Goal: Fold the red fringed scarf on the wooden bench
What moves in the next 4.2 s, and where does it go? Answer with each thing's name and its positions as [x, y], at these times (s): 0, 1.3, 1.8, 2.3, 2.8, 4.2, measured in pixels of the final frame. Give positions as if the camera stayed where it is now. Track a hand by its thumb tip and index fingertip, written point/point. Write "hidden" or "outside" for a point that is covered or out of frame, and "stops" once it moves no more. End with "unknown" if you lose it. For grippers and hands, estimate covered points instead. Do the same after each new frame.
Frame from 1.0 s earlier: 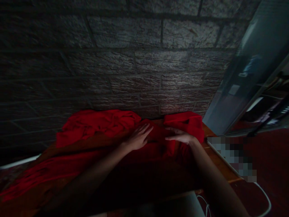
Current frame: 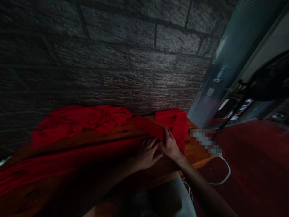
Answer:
long red fringed scarf: [111, 151] [123, 148] [124, 150] [132, 149] [111, 152] [106, 153]
left hand: [162, 155]/[160, 144] [139, 123]/[145, 121] [135, 125]/[138, 123] [155, 127]/[155, 120] [154, 128]/[147, 121] [148, 128]/[145, 122]
right hand: [161, 142]/[164, 128] [168, 139]/[169, 131] [168, 139]/[170, 131] [167, 139]/[167, 130] [168, 141]/[166, 130] [155, 138]/[158, 130]

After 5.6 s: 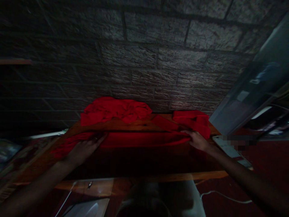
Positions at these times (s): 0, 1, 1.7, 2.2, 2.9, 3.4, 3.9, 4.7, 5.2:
long red fringed scarf: [133, 139] [176, 102] [186, 52] [184, 109] [182, 100] [165, 134] [172, 132] [175, 132] [176, 131]
left hand: [90, 147]/[107, 134] [190, 92]/[191, 88] outside [126, 61]/[126, 58] [132, 88]/[133, 86] [122, 139]/[121, 134] [122, 136]/[119, 130] [139, 129]/[124, 116] [132, 116]/[136, 115]
right hand: [190, 140]/[180, 132] [197, 95]/[207, 81] [172, 140]/[165, 128] [224, 133]/[214, 127] [224, 106]/[223, 107] [197, 121]/[197, 121] [160, 150]/[151, 134] [144, 126]/[133, 117] [148, 117]/[141, 106]

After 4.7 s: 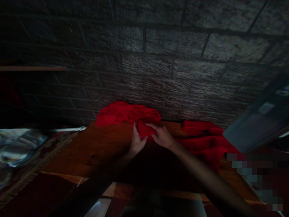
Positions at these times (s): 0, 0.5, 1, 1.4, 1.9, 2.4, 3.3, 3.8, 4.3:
long red fringed scarf: [185, 145] [187, 143] [181, 143] [178, 143] [168, 141] [172, 142] [174, 143] [177, 140] [168, 140]
left hand: [148, 136]/[135, 121] [143, 122]/[147, 122] [135, 128]/[139, 128] [131, 133]/[131, 129] [127, 134]/[131, 126] [133, 142]/[139, 132] [140, 139]/[148, 132] [147, 134]/[152, 128] unknown
right hand: [153, 134]/[144, 124] [158, 126]/[153, 114] [158, 141]/[158, 129] [159, 145]/[155, 136] [155, 160]/[152, 160] [176, 166]/[171, 162] [178, 166]/[175, 163] [174, 181]/[170, 178] [172, 141]/[172, 132]

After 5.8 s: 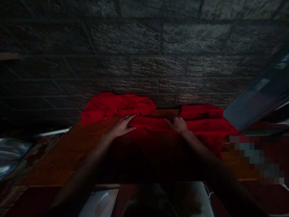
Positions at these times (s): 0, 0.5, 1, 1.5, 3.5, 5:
long red fringed scarf: [163, 126] [165, 124] [161, 125] [161, 124] [169, 128] [182, 98]
left hand: [136, 128]/[137, 115] [132, 124]/[140, 114] [126, 118]/[128, 113] [125, 120]/[124, 118] [126, 127]/[127, 125] unknown
right hand: [165, 119]/[168, 118] [166, 115]/[168, 120] [165, 119]/[168, 119] [168, 117]/[171, 117] [199, 131]/[195, 120] outside

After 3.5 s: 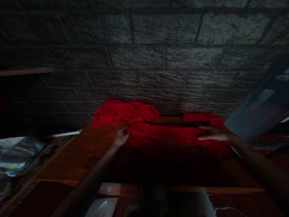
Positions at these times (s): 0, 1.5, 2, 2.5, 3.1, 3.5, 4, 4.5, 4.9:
long red fringed scarf: [172, 134] [184, 107] [185, 127] [178, 128] [173, 126] [175, 129] [175, 128] stops
right hand: [200, 138]/[197, 128] outside/[285, 106] [249, 110]/[244, 109] unknown

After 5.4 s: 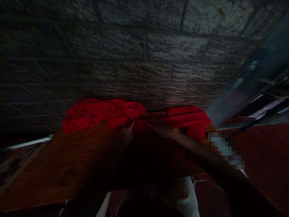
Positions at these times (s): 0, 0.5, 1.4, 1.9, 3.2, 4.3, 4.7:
long red fringed scarf: [165, 122] [169, 123] [167, 124] [162, 126] [163, 125] [160, 125] [160, 125]
left hand: [131, 131]/[134, 120] [134, 131]/[138, 119] [134, 131]/[140, 121] [145, 123]/[147, 118] [149, 130]/[149, 121] [140, 128]/[137, 122] [136, 131]/[135, 120]
right hand: [156, 132]/[146, 123] [153, 129]/[149, 119] [155, 129]/[147, 123] [164, 147]/[162, 136] [163, 161]/[162, 148] [174, 155]/[176, 147] [174, 152]/[172, 150]

